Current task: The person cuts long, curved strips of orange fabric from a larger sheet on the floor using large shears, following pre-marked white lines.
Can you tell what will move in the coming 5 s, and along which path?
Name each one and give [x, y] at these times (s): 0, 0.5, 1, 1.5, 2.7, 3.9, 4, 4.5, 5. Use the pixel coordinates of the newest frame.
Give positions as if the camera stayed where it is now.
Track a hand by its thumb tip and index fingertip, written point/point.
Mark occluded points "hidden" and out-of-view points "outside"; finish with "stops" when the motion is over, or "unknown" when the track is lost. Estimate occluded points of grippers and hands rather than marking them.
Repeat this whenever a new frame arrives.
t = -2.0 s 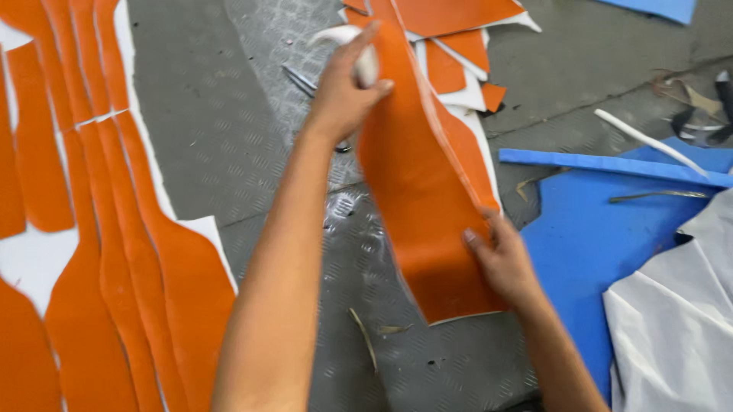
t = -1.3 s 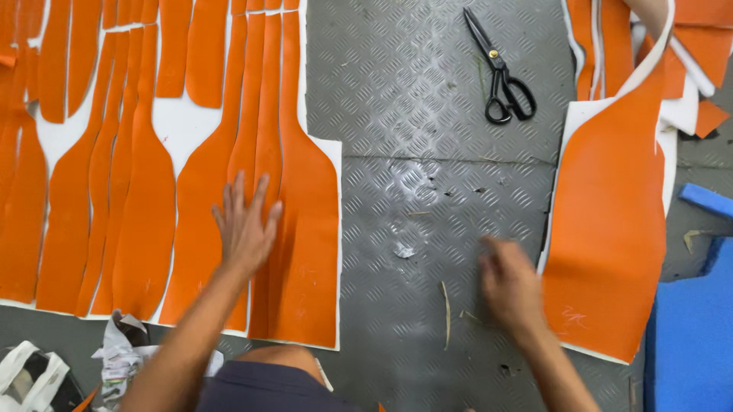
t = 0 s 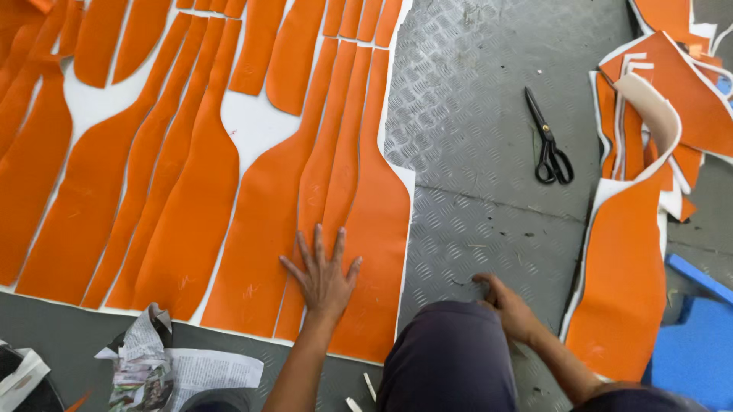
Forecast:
large black shears: [546, 137] [546, 137] [544, 132] [549, 136] [520, 56] [435, 38] [450, 38] [395, 30] [377, 23]
left hand: [359, 262]/[340, 230] [357, 258]/[339, 229] [356, 255]/[336, 227] [303, 173]/[290, 151] [290, 19]/[288, 15] [370, 93]/[356, 72] [369, 93]/[355, 73] [370, 95]/[356, 74] [368, 89]/[353, 68]
right hand: [477, 303]/[475, 279] [510, 253]/[507, 238] [549, 151]/[567, 137] [548, 176]/[564, 162] [521, 92]/[534, 67] [456, 33]/[452, 47] [474, 26]/[470, 40] [426, 15]/[421, 28] [401, 8]/[398, 22]

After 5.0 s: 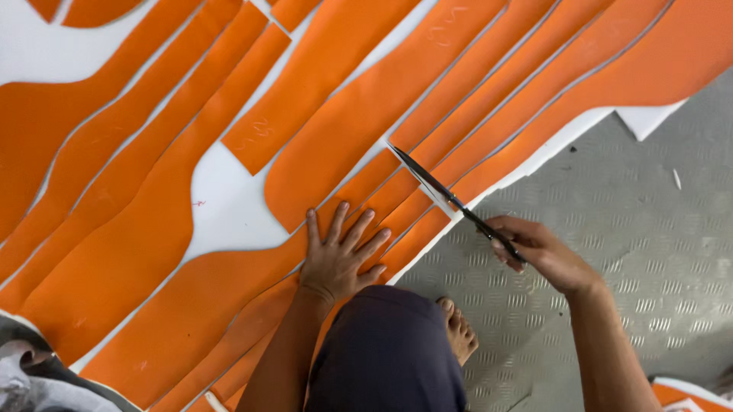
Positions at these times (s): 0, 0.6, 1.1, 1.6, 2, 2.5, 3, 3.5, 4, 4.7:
large black shears: [456, 204] [428, 201] [427, 201] [422, 221] [373, 223] [366, 208] [355, 198] [361, 189] [362, 189] [364, 197]
left hand: [385, 266]/[388, 228] [385, 269]/[389, 231] [370, 257]/[372, 231] [360, 169]/[356, 134] [355, 167]/[351, 134] [352, 163]/[348, 132] [348, 160]/[349, 133] stops
right hand: [491, 237]/[478, 235] [447, 250]/[443, 232] [456, 252]/[448, 238] [432, 253]/[428, 269] [361, 263]/[364, 275] [364, 249]/[347, 245] [350, 240]/[330, 229] [342, 227]/[328, 229] [339, 224]/[326, 231] [357, 240]/[332, 231]

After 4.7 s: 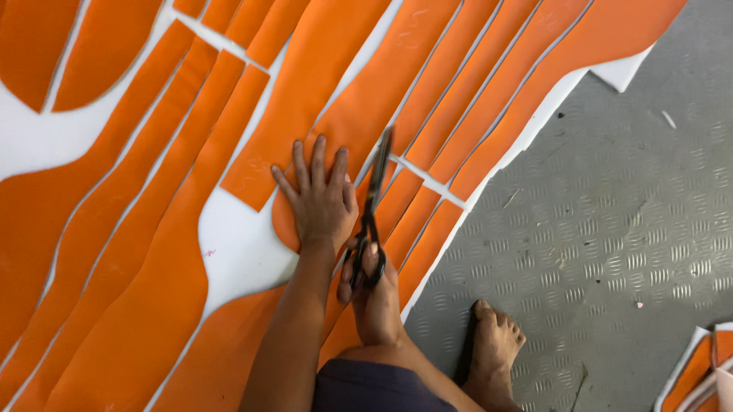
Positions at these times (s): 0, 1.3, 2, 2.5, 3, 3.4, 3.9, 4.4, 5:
large black shears: [372, 203] [377, 168] [380, 154] [393, 132] [416, 99] [432, 74] [445, 57] [473, 42] [501, 10]
left hand: [345, 180]/[341, 149] [346, 178]/[342, 148] [350, 179]/[342, 148] [352, 183]/[343, 149] [349, 178]/[345, 148] [349, 180]/[344, 148] [351, 174]/[347, 142] [350, 170]/[346, 143] [352, 166]/[347, 140]
right hand: [376, 246]/[348, 244] [367, 208]/[347, 198] [368, 186]/[344, 187] [385, 165]/[364, 171] [411, 135]/[386, 136] [425, 114]/[397, 118] [437, 96]/[413, 99] [478, 80]/[455, 90] [519, 42]/[506, 61]

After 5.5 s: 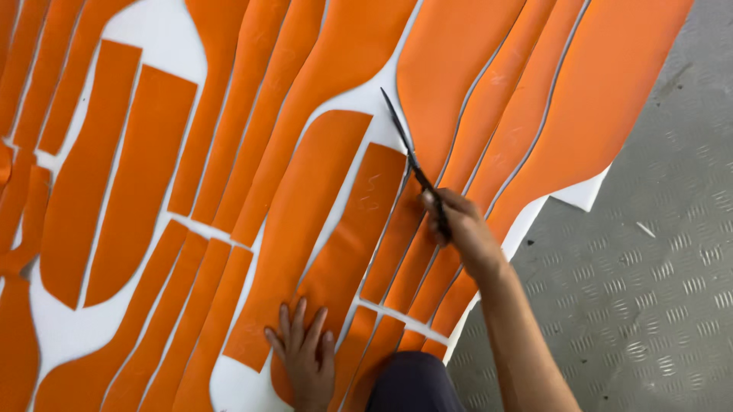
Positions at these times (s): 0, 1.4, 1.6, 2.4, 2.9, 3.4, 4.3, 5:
large black shears: [413, 164] [369, 65] [376, 61] [396, 29] [409, 9] outside outside outside
left hand: [328, 333]/[322, 310] [372, 122]/[372, 83] [372, 118]/[373, 76] [377, 122]/[375, 89] stops
right hand: [431, 196]/[421, 206] [352, 98]/[338, 117] [357, 95]/[347, 105] [381, 56]/[365, 72] [392, 35]/[382, 49] [407, 15]/[392, 27] outside outside

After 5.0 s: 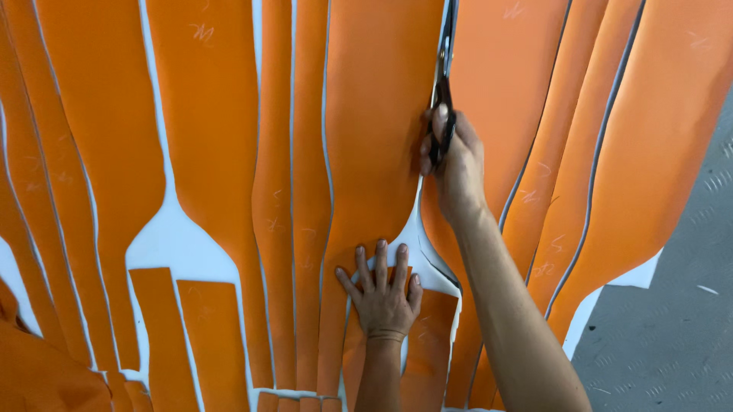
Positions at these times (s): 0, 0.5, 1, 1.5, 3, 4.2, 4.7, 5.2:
large black shears: [444, 66] [483, 82] [508, 158] [646, 144] [591, 404] [583, 381] [597, 373] [612, 360]
orange fabric panel of four strips: [550, 212] [550, 212] [568, 183] [665, 145] [702, 288] stops
left hand: [414, 276]/[403, 248] [416, 276]/[405, 248] [415, 272]/[402, 244] [416, 280]/[401, 251] [582, 343]/[583, 315] stops
right hand: [445, 109]/[425, 122] [460, 140]/[460, 131] [524, 211]/[540, 185] [651, 139]/[669, 127] outside outside/[566, 409] outside/[578, 401] [617, 406]/[594, 389]

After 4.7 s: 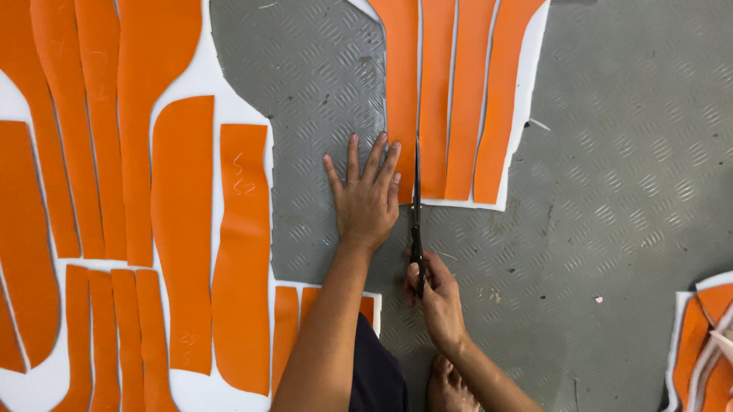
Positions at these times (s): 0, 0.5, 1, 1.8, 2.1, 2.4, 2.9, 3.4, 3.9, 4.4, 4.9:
large black shears: [417, 214] [419, 183] [423, 140] [430, 146] [433, 232] [432, 214] [424, 182] [424, 203] [425, 208] [414, 181] [406, 148]
left hand: [398, 177]/[396, 145] [397, 177]/[395, 144] [398, 177]/[396, 145] [404, 213]/[404, 179] [408, 278]/[410, 239] [391, 151]/[374, 76] [391, 162]/[373, 79] [392, 183]/[371, 105] [398, 208]/[374, 138] stops
right hand: [412, 263]/[404, 254] [420, 231]/[409, 228] [427, 184]/[411, 190] [436, 190]/[421, 197] [443, 281]/[429, 278] [442, 266]/[430, 260] [433, 234]/[422, 229] [432, 253]/[426, 245] [432, 261]/[429, 252] [422, 230]/[412, 231] [415, 195]/[404, 202]

